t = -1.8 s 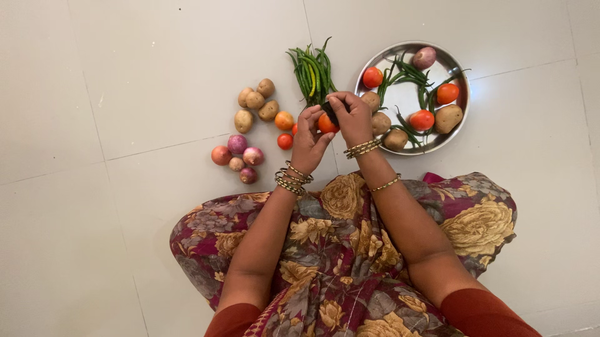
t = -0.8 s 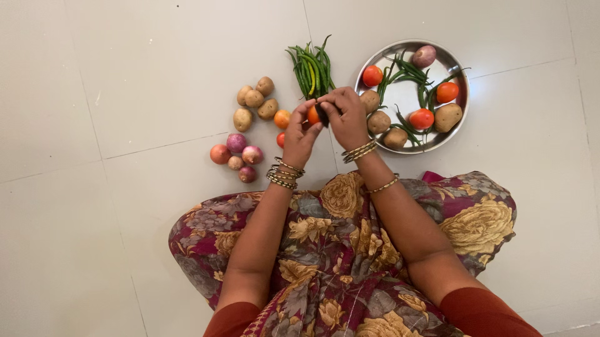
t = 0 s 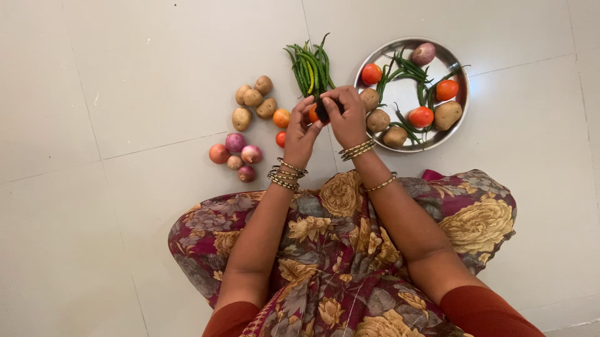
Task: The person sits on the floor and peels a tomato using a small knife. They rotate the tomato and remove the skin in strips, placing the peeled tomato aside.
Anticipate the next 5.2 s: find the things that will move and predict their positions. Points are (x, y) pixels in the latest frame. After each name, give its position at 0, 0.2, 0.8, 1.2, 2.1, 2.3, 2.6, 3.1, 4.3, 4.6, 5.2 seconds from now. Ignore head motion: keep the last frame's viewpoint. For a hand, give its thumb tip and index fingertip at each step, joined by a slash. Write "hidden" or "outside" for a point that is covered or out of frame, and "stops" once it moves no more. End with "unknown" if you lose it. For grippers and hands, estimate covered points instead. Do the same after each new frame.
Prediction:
red tomato: (316, 113) (307, 106) (311, 110) (319, 113) (299, 106) (309, 106) (312, 106) (316, 99) (313, 105) (325, 110) (310, 103)
small black cloth: (323, 110) (313, 119) (319, 116) (330, 109) (309, 126) (321, 121) (327, 114) (319, 117) (321, 117) (337, 111) (318, 106)
left hand: (321, 123)/(312, 99) (305, 113)/(301, 95) (309, 116)/(306, 102) (314, 118)/(309, 103) (291, 109)/(291, 101) (297, 110)/(300, 99) (304, 109)/(304, 91) (312, 104)/(310, 83) (301, 103)/(308, 89) (314, 106)/(322, 91) (300, 102)/(306, 92)
right hand: (327, 99)/(326, 98) (316, 110)/(317, 104) (320, 106)/(318, 100) (332, 96)/(324, 97) (315, 119)/(313, 115) (323, 109)/(324, 103) (329, 106)/(328, 95) (320, 121)/(320, 114) (322, 121)/(324, 115) (340, 105)/(340, 99) (315, 121)/(313, 117)

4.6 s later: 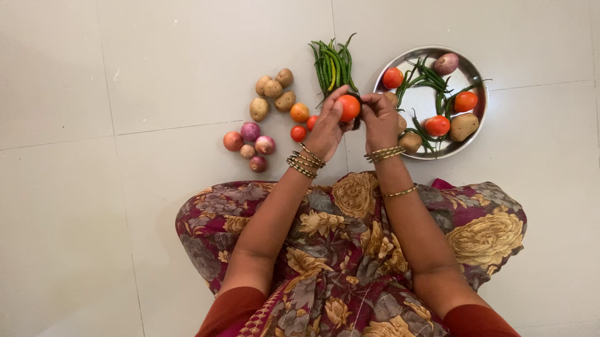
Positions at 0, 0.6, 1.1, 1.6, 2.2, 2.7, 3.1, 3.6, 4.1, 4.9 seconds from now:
red tomato: (347, 108) (333, 99) (335, 103) (337, 107) (341, 107) (337, 105) (332, 102) (350, 112) (337, 105) (347, 109)
small black cloth: (358, 110) (343, 103) (349, 110) (348, 115) (359, 104) (351, 106) (339, 105) (357, 100) (349, 103) (361, 111)
left hand: (337, 102)/(347, 88) (323, 97)/(330, 87) (339, 106)/(345, 96) (338, 105)/(337, 95) (336, 105)/(341, 92) (332, 100)/(332, 94) (326, 98)/(331, 89) (344, 108)/(349, 99) (327, 97)/(334, 91) (341, 104)/(347, 93)
right hand: (362, 105)/(363, 98) (338, 118)/(337, 113) (350, 106)/(349, 100) (354, 101)/(351, 100) (366, 99)/(370, 94) (357, 101)/(353, 96) (339, 114)/(340, 109) (365, 95)/(357, 93) (351, 102)/(355, 96) (362, 102)/(360, 97)

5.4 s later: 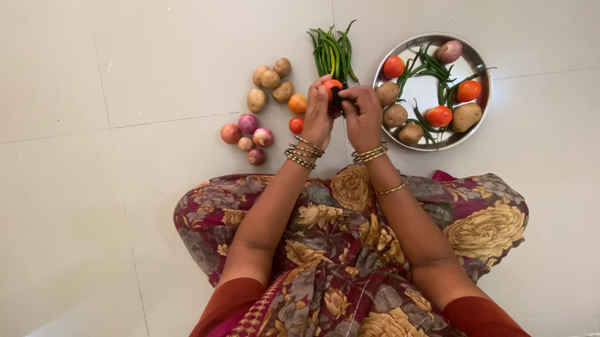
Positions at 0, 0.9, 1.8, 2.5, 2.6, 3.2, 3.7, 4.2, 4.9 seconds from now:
red tomato: (331, 90) (352, 104) (338, 93) (341, 95) (338, 94) (344, 94) (346, 95) (343, 94) (336, 90)
small black cloth: (337, 99) (363, 101) (352, 106) (356, 99) (350, 97) (348, 108) (359, 102) (358, 97) (341, 97)
left hand: (319, 87)/(329, 78) (346, 100)/(346, 91) (325, 85)/(336, 78) (329, 90)/(338, 80) (327, 88)/(334, 78) (339, 94)/(347, 82) (339, 95)/(339, 80) (338, 92)/(341, 75) (329, 92)/(329, 80)
right hand: (346, 102)/(344, 95) (368, 86)/(361, 86) (353, 98)/(355, 92) (359, 93)/(357, 87) (355, 96)/(354, 90) (350, 96)/(349, 90) (365, 87)/(357, 83) (362, 92)/(359, 81) (341, 106)/(343, 101)

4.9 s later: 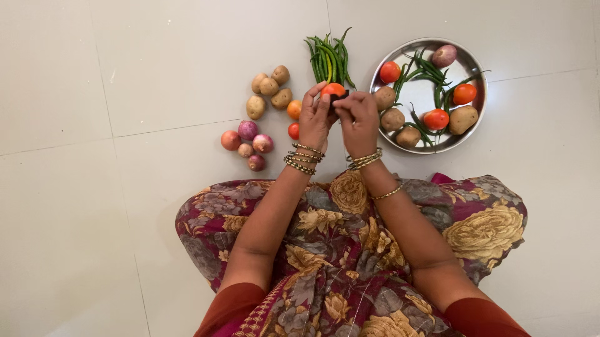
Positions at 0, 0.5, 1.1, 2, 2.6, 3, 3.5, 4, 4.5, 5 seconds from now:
red tomato: (333, 94) (340, 104) (338, 97) (352, 105) (334, 99) (340, 99) (352, 106) (332, 97) (336, 96) (346, 103)
small black cloth: (337, 100) (344, 105) (352, 110) (362, 100) (345, 102) (341, 113) (342, 107) (343, 101) (350, 103) (358, 102)
left hand: (325, 95)/(325, 84) (341, 105)/(343, 91) (332, 97)/(331, 82) (345, 105)/(350, 86) (326, 97)/(329, 85) (333, 100)/(339, 86) (347, 106)/(347, 92) (324, 96)/(327, 86) (329, 97)/(331, 82) (342, 103)/(341, 90)
right hand: (338, 109)/(339, 105) (348, 99)/(347, 93) (357, 93)/(351, 89) (363, 95)/(363, 89) (348, 104)/(348, 95) (345, 105)/(343, 99) (372, 87)/(361, 91) (343, 104)/(346, 99) (353, 98)/(351, 92) (366, 89)/(353, 89)

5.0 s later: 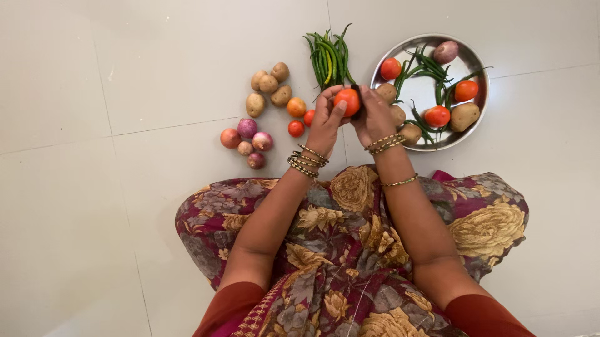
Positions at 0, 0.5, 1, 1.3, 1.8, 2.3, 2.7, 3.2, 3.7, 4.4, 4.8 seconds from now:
red tomato: (347, 102) (334, 97) (338, 98) (350, 108) (338, 100) (331, 96) (349, 104) (324, 92) (345, 103) (334, 94) (347, 107)
small black cloth: (359, 101) (350, 108) (339, 115) (355, 99) (345, 98) (345, 107) (360, 96) (331, 101) (355, 95) (341, 94) (351, 97)
left hand: (342, 102)/(342, 89) (326, 95)/(329, 84) (329, 97)/(341, 88) (353, 112)/(350, 91) (337, 101)/(334, 85) (324, 94)/(325, 77) (346, 105)/(341, 85) (318, 91)/(319, 77) (346, 107)/(345, 85) (327, 97)/(330, 82) (352, 111)/(349, 88)
right hand: (366, 87)/(354, 88) (348, 100)/(345, 91) (340, 103)/(337, 95) (359, 89)/(352, 85) (351, 96)/(352, 91) (348, 101)/(349, 95) (362, 92)/(362, 86) (334, 111)/(333, 102) (361, 93)/(359, 83) (337, 106)/(339, 99) (359, 92)/(358, 86)

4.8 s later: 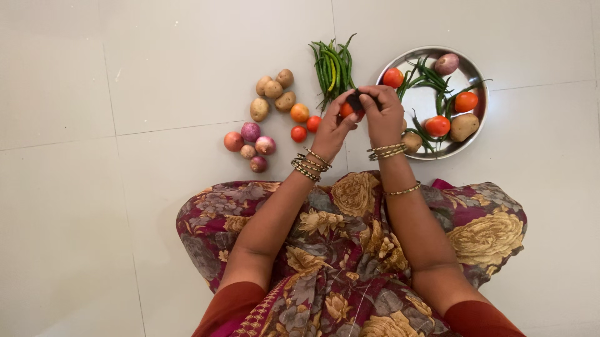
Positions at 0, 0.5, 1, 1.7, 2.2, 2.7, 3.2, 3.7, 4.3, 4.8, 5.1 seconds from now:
red tomato: (351, 110) (334, 95) (350, 105) (333, 97) (342, 105) (351, 107) (336, 97) (351, 113) (343, 105) (337, 99) (345, 108)
small black cloth: (355, 101) (342, 102) (363, 103) (339, 103) (348, 100) (364, 112) (337, 102) (354, 97) (353, 98) (341, 101) (349, 96)
left hand: (356, 115)/(353, 92) (327, 98)/(328, 88) (345, 106)/(346, 90) (325, 99)/(326, 86) (349, 112)/(345, 91) (352, 114)/(348, 93) (327, 98)/(331, 84) (350, 113)/(353, 97) (343, 108)/(339, 91) (331, 103)/(332, 90) (342, 108)/(345, 94)
right hand: (363, 96)/(362, 90) (343, 110)/(351, 104) (366, 96)/(365, 91) (337, 114)/(337, 111) (354, 102)/(354, 97) (368, 93)/(359, 95) (335, 113)/(336, 106) (362, 96)/(359, 94) (356, 103)/(357, 99) (343, 110)/(344, 106) (357, 100)/(356, 97)

